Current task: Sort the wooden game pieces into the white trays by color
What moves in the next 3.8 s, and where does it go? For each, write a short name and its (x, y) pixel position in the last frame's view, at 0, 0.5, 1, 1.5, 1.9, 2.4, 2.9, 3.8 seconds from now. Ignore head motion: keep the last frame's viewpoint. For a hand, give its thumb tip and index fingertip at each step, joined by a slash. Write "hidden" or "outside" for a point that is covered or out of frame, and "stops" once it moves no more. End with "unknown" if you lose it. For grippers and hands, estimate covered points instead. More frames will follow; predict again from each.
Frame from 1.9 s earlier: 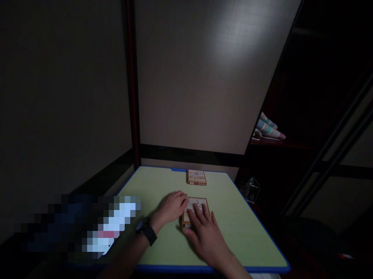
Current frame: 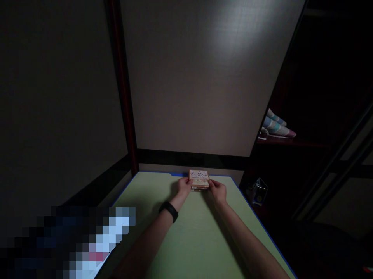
orange Chinese chess box (printed cover): (199, 179) (198, 180) (192, 193) (192, 198) (192, 198) (191, 198) (196, 199) (196, 194)
orange board game box: (199, 188) (197, 188) (191, 210) (190, 221) stops
left hand: (194, 182)/(193, 180) (188, 182)/(190, 182) (180, 198)/(183, 200) (172, 193)/(173, 200) (173, 208)/(173, 211) (173, 208)/(177, 207) (180, 212)/(181, 209) (180, 193)/(184, 197)
right hand: (207, 180)/(206, 180) (208, 181)/(206, 181) (203, 197)/(201, 196) (208, 192)/(206, 203) (208, 196)/(207, 210) (204, 196)/(204, 207) (202, 197)/(209, 212) (204, 196)/(210, 204)

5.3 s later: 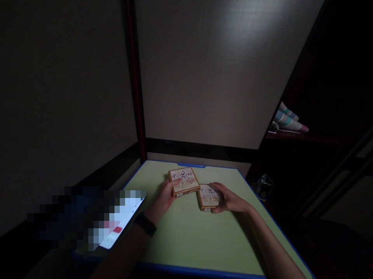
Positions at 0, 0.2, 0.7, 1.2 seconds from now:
orange Chinese chess box (printed cover): (184, 181) (186, 183) (182, 185) (179, 175)
orange board game box: (209, 198) (214, 199) (215, 203) (215, 203)
left hand: (181, 181)/(182, 175) (183, 182)/(185, 177) (180, 178)/(184, 177) (166, 172)/(183, 172)
right hand: (214, 214)/(207, 186) (222, 214)/(213, 186) (184, 206)/(174, 173) (179, 193)/(171, 163)

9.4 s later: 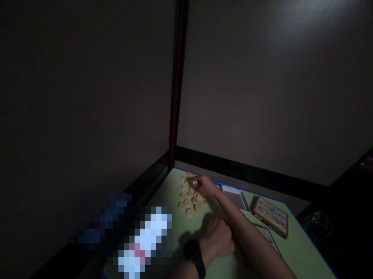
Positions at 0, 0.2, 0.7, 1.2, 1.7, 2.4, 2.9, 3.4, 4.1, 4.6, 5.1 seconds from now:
left hand: (232, 238)/(229, 236) (234, 234)/(231, 237) (234, 233)/(230, 237) (234, 232)/(230, 236) (209, 206)/(208, 199) (196, 210)/(204, 209) (199, 224)/(202, 232) (203, 228)/(203, 228) (190, 217)/(191, 214) (187, 215)/(191, 217) (189, 214)/(194, 215)
right hand: (197, 188)/(192, 188) (210, 192)/(207, 192) (215, 201)/(211, 202) (219, 195)/(211, 193) (216, 195)/(209, 193) (211, 201)/(203, 199) (204, 208)/(195, 206) (206, 206)/(198, 207) (205, 206)/(197, 206) (197, 213)/(190, 213) (213, 216)/(208, 220)

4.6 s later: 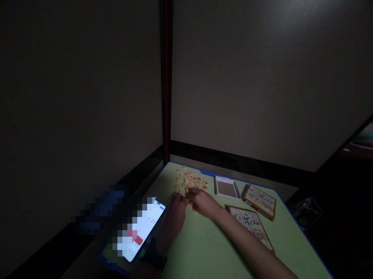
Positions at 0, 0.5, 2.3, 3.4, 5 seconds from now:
left hand: (182, 204)/(186, 206) (183, 203)/(189, 204) (187, 193)/(190, 194) (190, 196)/(191, 195) (174, 189)/(178, 191)
right hand: (191, 202)/(185, 202) (206, 204)/(202, 207) (205, 183)/(202, 186) (203, 183)/(199, 186) (193, 190)/(189, 191)

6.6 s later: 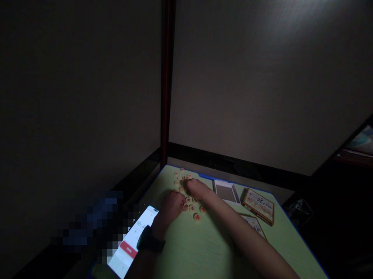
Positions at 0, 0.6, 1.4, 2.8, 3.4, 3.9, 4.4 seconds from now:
left hand: (184, 209)/(185, 206) (176, 191)/(176, 195) (175, 194)/(177, 198) (178, 196)/(181, 200) (178, 198)/(182, 200) (180, 199)/(185, 202) (181, 199)/(186, 202)
right hand: (190, 190)/(185, 189) (198, 189)/(192, 193) (195, 185)/(187, 186) (189, 178)/(191, 176) (178, 180)/(180, 178) (188, 176)/(183, 178) (185, 176)/(183, 179)

